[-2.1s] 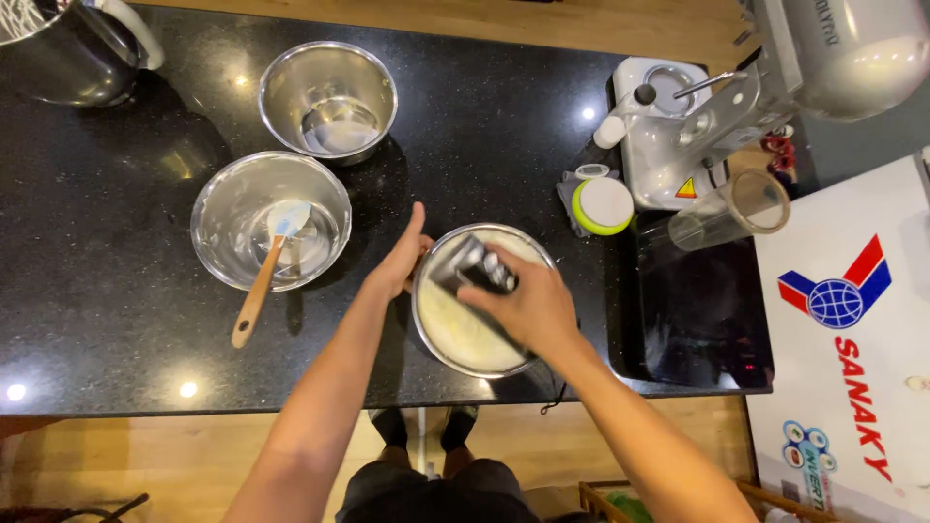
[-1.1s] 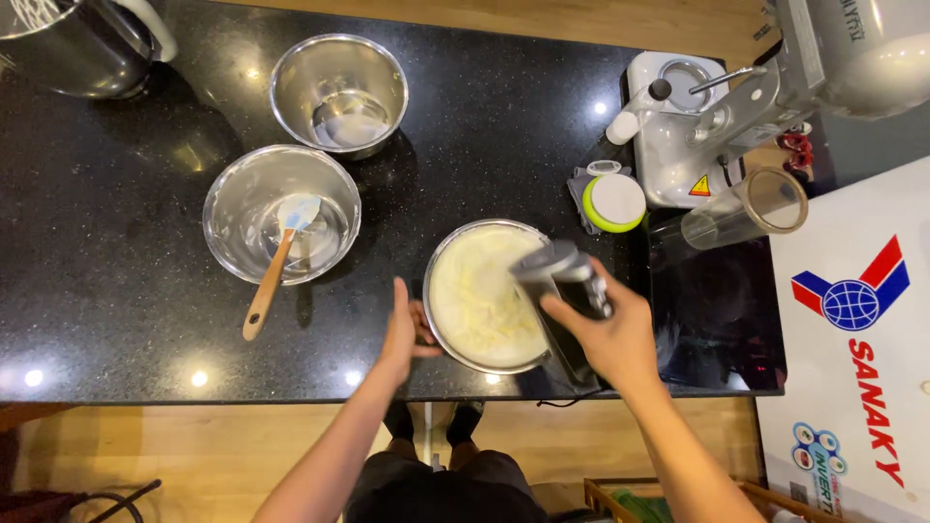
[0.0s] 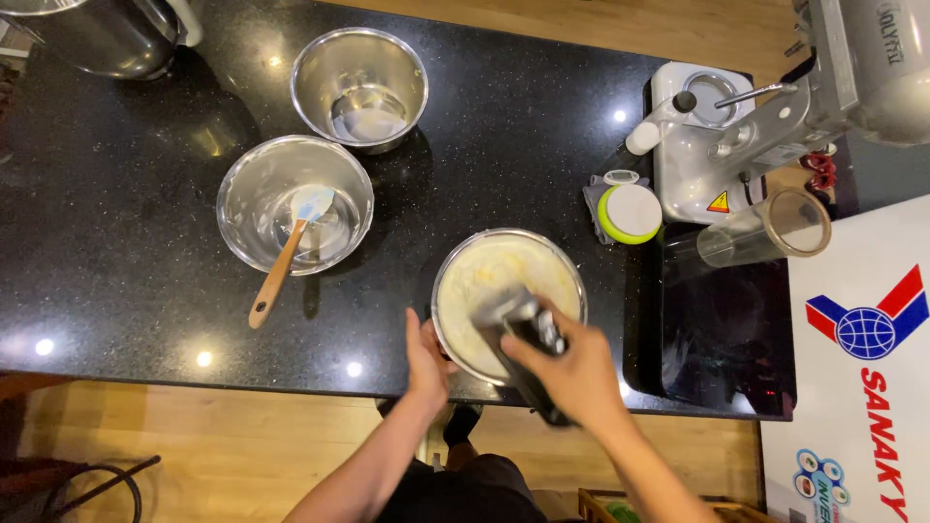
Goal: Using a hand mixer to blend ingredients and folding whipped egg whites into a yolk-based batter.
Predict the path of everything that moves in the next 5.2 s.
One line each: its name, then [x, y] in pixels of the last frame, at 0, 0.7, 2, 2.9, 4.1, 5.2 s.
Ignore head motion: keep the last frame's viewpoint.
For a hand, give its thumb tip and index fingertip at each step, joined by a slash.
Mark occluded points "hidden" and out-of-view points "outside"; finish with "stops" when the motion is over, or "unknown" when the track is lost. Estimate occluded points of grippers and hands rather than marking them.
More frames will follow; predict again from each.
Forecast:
black and silver hand mixer: [526, 343] [514, 293] [530, 349] [530, 325] [575, 367] [571, 267]
left hand: [407, 312]/[457, 311] [451, 207]/[467, 255] [433, 218]/[459, 255] [418, 339]/[467, 333] [371, 281]/[439, 299] [405, 223]/[438, 271]
right hand: [506, 346]/[533, 298] [495, 304]/[530, 254] [509, 360]/[537, 300] [515, 330]/[545, 278] [560, 372]/[595, 324] [554, 276]/[587, 225]

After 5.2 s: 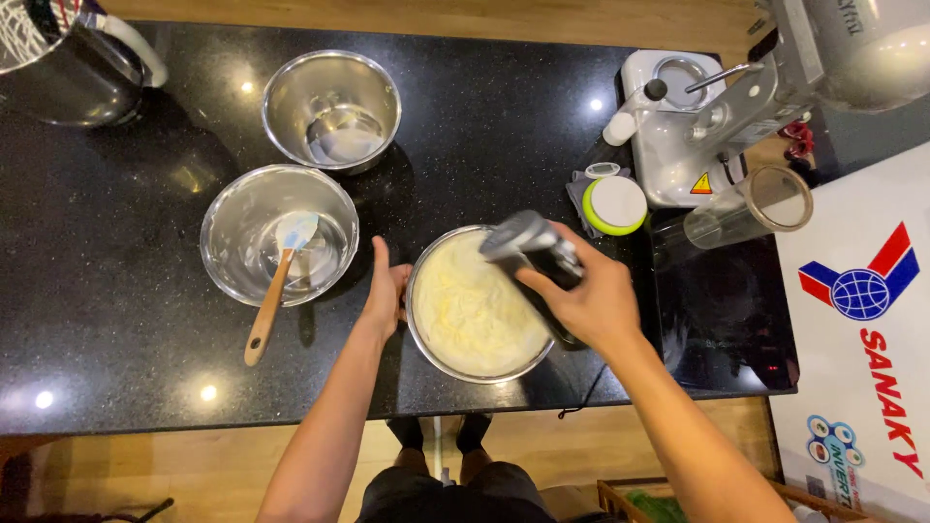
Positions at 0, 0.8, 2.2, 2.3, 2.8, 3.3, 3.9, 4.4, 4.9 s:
black and silver hand mixer: [536, 266] [525, 310] [524, 289] [547, 305] [489, 269] [530, 378] [539, 354] [532, 269] [483, 323]
left hand: [374, 240]/[414, 284] [372, 312]/[409, 333] [384, 320]/[428, 346] [384, 304]/[422, 331] [406, 234]/[430, 282] [363, 310]/[424, 323] [382, 263]/[415, 288] [369, 239]/[405, 283] [382, 322]/[434, 319]
right hand: [520, 277]/[548, 223] [512, 319]/[536, 268] [509, 297]/[539, 249] [532, 315]/[554, 265] [474, 289]/[493, 234] [514, 391]/[538, 334] [521, 360]/[550, 306] [516, 284]/[540, 228] [475, 351]/[504, 301]

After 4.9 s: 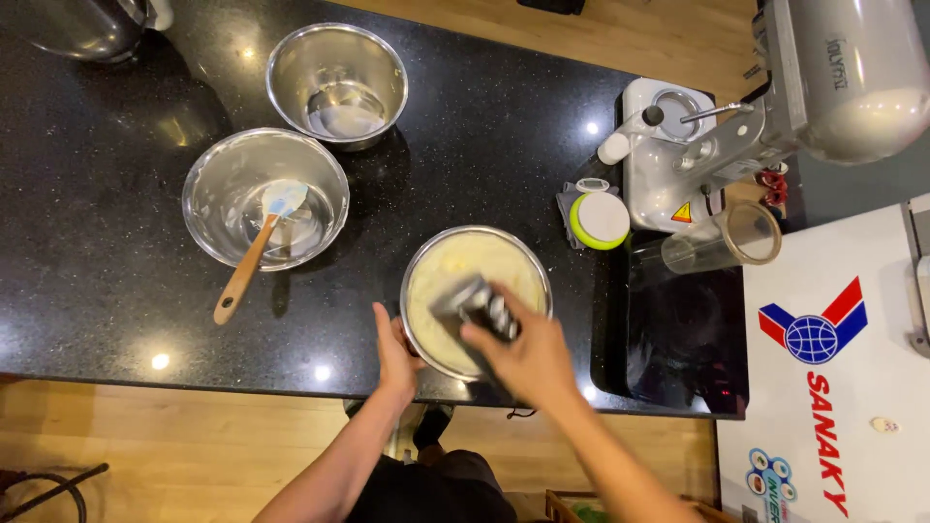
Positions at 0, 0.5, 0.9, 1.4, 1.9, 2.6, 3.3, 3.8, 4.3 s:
black and silver hand mixer: [481, 321] [528, 364] [525, 259] [502, 357] [548, 364] [571, 332] [540, 307] [485, 289] [552, 367]
left hand: [374, 307]/[427, 311] [393, 235]/[416, 268] [384, 217]/[413, 264] [374, 307]/[425, 316] [380, 259]/[410, 288] [353, 257]/[402, 295] [386, 313]/[418, 346] [417, 201]/[437, 254] [349, 275]/[407, 303]
right hand: [470, 348]/[503, 302] [516, 361]/[552, 315] [508, 273]/[542, 227] [488, 363]/[524, 321] [533, 357]/[567, 313] [555, 341]/[587, 296] [523, 312]/[557, 270] [467, 292]/[504, 251] [537, 378]/[573, 331]

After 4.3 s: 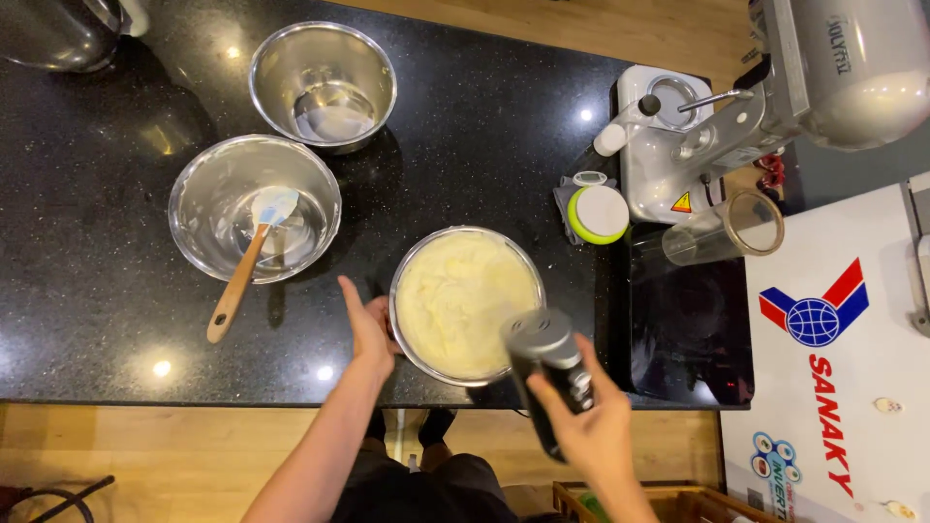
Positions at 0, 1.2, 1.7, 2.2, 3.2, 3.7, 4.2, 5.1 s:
black and silver hand mixer: [549, 370] [515, 268] [491, 359] [556, 360] [516, 375] [539, 325] [487, 265] [541, 314]
left hand: [339, 282]/[401, 307] [375, 230]/[407, 280] [351, 298]/[414, 310] [371, 264]/[400, 293] [364, 311]/[422, 319] [376, 309]/[416, 344] [388, 219]/[405, 270] [380, 312]/[424, 339]
right hand: [534, 383]/[569, 332] [494, 282]/[523, 231] [474, 364]/[504, 312] [540, 358]/[562, 322] [502, 388]/[540, 333] [520, 330]/[554, 285] [470, 286]/[499, 236] [528, 326]/[563, 280]

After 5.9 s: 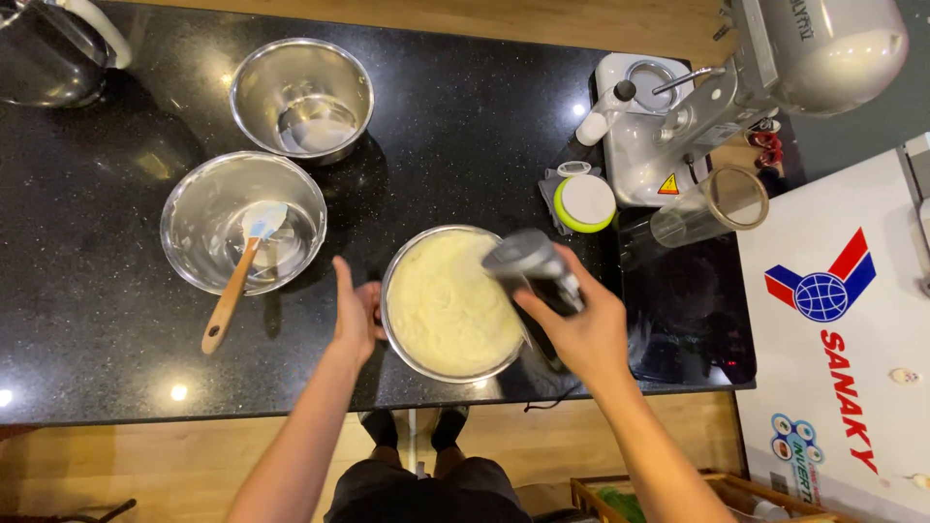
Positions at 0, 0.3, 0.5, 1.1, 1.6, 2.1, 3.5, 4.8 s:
black and silver hand mixer: [535, 283] [521, 377] [481, 331] [481, 337] [545, 338] [508, 300] [479, 299] [465, 363]
steel bowl of yellow batter: [456, 304] [463, 316] [473, 312] [485, 320] [460, 305] [470, 310] [463, 313] [464, 324]
left hand: [338, 259]/[386, 300] [339, 321]/[410, 325] [372, 344]/[421, 341] [399, 233]/[428, 273] [336, 291]/[392, 316] [365, 333]/[423, 345] [359, 339]/[412, 334] [354, 340]/[416, 339]
right hand: [514, 301]/[541, 248] [504, 390]/[538, 332] [468, 341]/[497, 287] [460, 344]/[491, 286] [529, 357]/[562, 301] [490, 312]/[516, 266] [461, 314]/[488, 264] [450, 371]/[484, 314]

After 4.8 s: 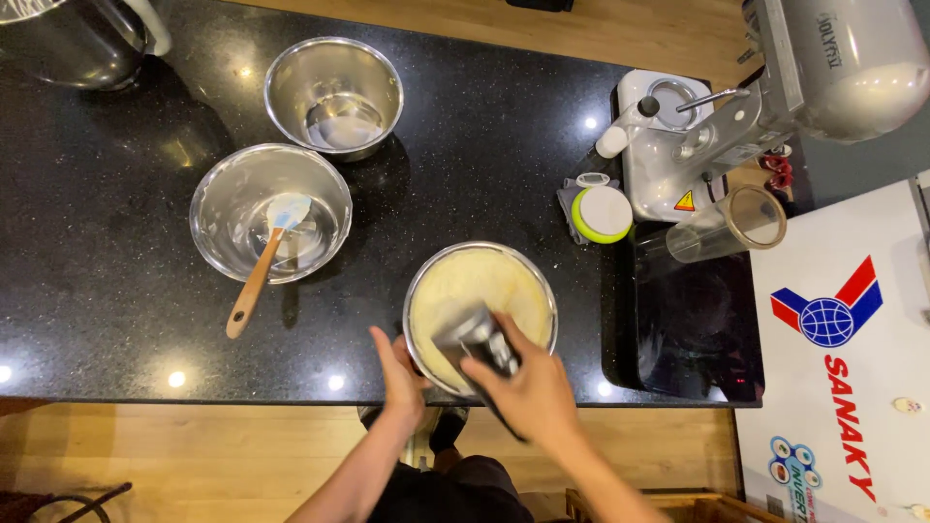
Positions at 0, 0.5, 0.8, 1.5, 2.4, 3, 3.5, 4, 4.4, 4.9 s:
black and silver hand mixer: [484, 356] [547, 360] [483, 290] [489, 342] [517, 267] [487, 333] [536, 364] [531, 269] [500, 360] [545, 381]
steel bowl of yellow batter: [480, 320] [487, 308] [489, 313] [484, 314] [479, 301] [483, 310] [487, 306] [474, 298] [485, 316] [493, 319]
left hand: [372, 328]/[431, 331] [381, 265]/[415, 289] [414, 219]/[436, 267] [373, 331]/[432, 328] [386, 229]/[425, 274] [381, 332]/[430, 331] [392, 259]/[410, 281] [374, 240]/[411, 286] [391, 322]/[440, 333] [401, 258]/[427, 293]
right hand: [469, 363]/[505, 309] [531, 367]/[565, 312] [463, 308]/[491, 254] [478, 368]/[510, 316] [499, 283]/[528, 229] [469, 345]/[497, 295] [516, 377]/[551, 321] [513, 286]/[540, 230] [488, 376]/[526, 311] [527, 389]/[571, 335]

